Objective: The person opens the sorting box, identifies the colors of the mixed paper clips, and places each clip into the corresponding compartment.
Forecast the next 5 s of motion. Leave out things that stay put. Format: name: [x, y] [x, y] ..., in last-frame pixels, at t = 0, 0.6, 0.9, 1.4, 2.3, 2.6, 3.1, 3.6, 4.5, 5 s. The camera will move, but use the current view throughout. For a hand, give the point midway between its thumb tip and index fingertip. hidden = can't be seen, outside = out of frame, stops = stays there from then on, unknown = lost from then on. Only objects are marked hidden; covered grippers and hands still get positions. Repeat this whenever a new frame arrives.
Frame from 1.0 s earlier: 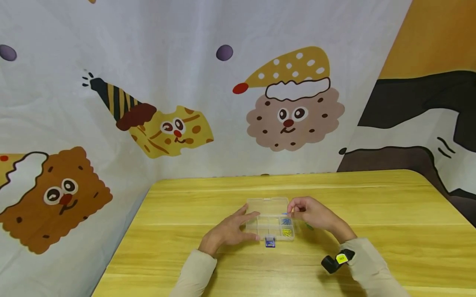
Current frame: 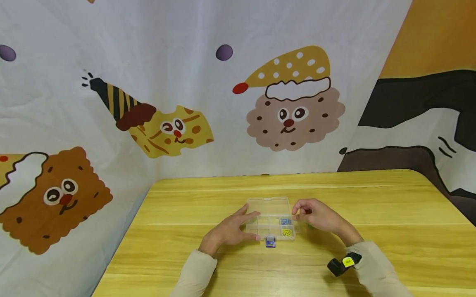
green paper clip: [309, 226] [309, 226] [309, 226] [309, 226] [308, 224] [308, 224] [308, 225] [307, 226] [303, 218] [295, 214]
right hand: [296, 218] [309, 220] [313, 221] [312, 225] [311, 226] [312, 227] [312, 228] [311, 227] [310, 219] [298, 215]

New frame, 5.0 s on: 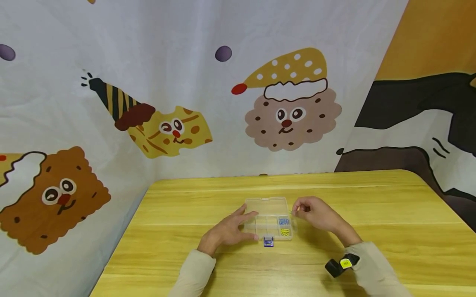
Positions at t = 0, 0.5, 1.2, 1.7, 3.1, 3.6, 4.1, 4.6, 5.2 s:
green paper clip: [293, 214] [282, 214] [275, 217] [272, 221] stops
right hand: [296, 215] [285, 215] [279, 216] [277, 217] [305, 214] stops

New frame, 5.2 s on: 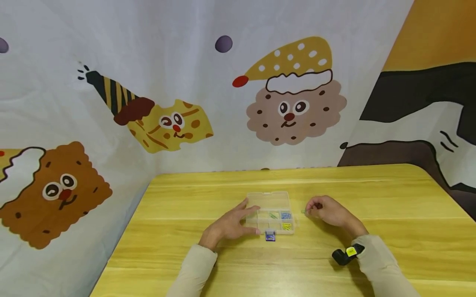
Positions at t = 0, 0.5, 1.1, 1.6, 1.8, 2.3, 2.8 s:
green paper clip: [303, 213] [303, 211] [289, 207] [279, 210] [277, 211] [276, 213] [278, 216]
right hand: [310, 212] [309, 209] [294, 207] [283, 209] stops

